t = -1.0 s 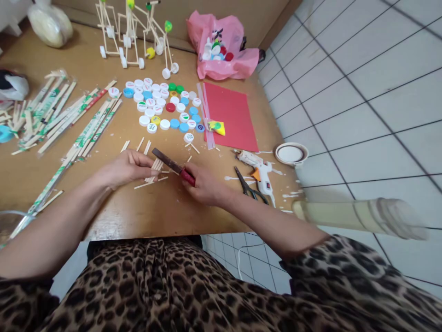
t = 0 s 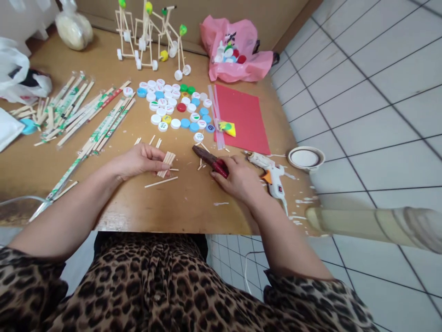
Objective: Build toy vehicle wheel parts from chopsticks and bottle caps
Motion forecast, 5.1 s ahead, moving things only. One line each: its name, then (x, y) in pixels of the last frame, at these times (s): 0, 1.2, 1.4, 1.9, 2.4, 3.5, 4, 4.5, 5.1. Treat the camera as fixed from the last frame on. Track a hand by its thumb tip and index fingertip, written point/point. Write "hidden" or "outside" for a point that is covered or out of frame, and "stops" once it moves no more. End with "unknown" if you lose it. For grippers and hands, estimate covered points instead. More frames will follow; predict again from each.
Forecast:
red-handled pliers: (215, 163) (224, 171) stops
bunch of short chopstick pieces: (166, 164) (163, 152) (165, 154) (165, 156) (165, 157) (169, 155) (168, 154) (168, 154) (137, 127)
left hand: (174, 172)/(169, 172) (174, 158)/(167, 156) (176, 163)/(167, 158) (176, 166)/(167, 161) (177, 167)/(166, 166) (181, 167)/(173, 163) (183, 169)/(175, 162) (181, 166)/(172, 165) (156, 136)/(144, 135)
right hand: (211, 171)/(213, 163) (154, 169)/(159, 136) (155, 168)/(158, 138) (155, 168)/(155, 142) (153, 172)/(155, 142) (159, 166)/(162, 141) (158, 163)/(159, 143) (156, 165)/(159, 141) (164, 155)/(177, 122)

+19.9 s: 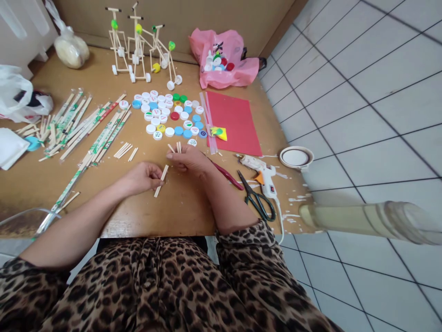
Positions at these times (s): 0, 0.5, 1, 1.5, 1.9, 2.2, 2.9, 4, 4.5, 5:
bunch of three medium chopstick pieces: (176, 150) (173, 155) (170, 154) (167, 158) (172, 148) (173, 147) (174, 154) (163, 161) (160, 166) (153, 159)
left hand: (164, 185)/(162, 183) (164, 182)/(161, 181) (160, 180)/(157, 177) (158, 181)/(156, 178) (156, 170)/(156, 173) (160, 176)/(159, 177) (160, 167)/(162, 166) (171, 166)/(164, 170) (168, 168)/(163, 171) (163, 159)/(162, 159)
right hand: (162, 157)/(169, 155) (157, 166)/(164, 165) (160, 161)/(164, 164) (161, 162)/(165, 164) (168, 146)/(168, 142) (171, 143)/(170, 138) (166, 148)/(170, 138) (157, 148)/(159, 139) (152, 153)/(150, 142) (163, 143)/(160, 137)

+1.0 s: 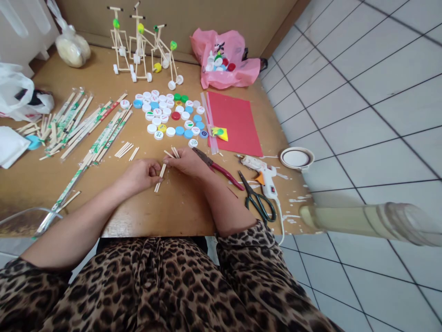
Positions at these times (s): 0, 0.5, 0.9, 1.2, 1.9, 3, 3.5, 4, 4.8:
bunch of three medium chopstick pieces: (173, 154) (169, 157) (174, 147) (175, 146) (175, 153) (165, 157) (162, 162) (157, 157) (160, 158)
left hand: (161, 180)/(158, 176) (158, 181)/(157, 177) (157, 170)/(157, 173) (161, 175)/(160, 177) (161, 167)/(163, 165) (172, 166)/(165, 170) (169, 168)/(164, 171) (164, 159)/(163, 158) (167, 162)/(164, 163)
right hand: (161, 161)/(164, 163) (162, 162)/(166, 164) (169, 146)/(169, 142) (172, 143)/(171, 138) (167, 147)/(171, 138) (158, 147)/(160, 139) (153, 152)/(151, 141) (164, 143)/(161, 137) (163, 156)/(160, 137)

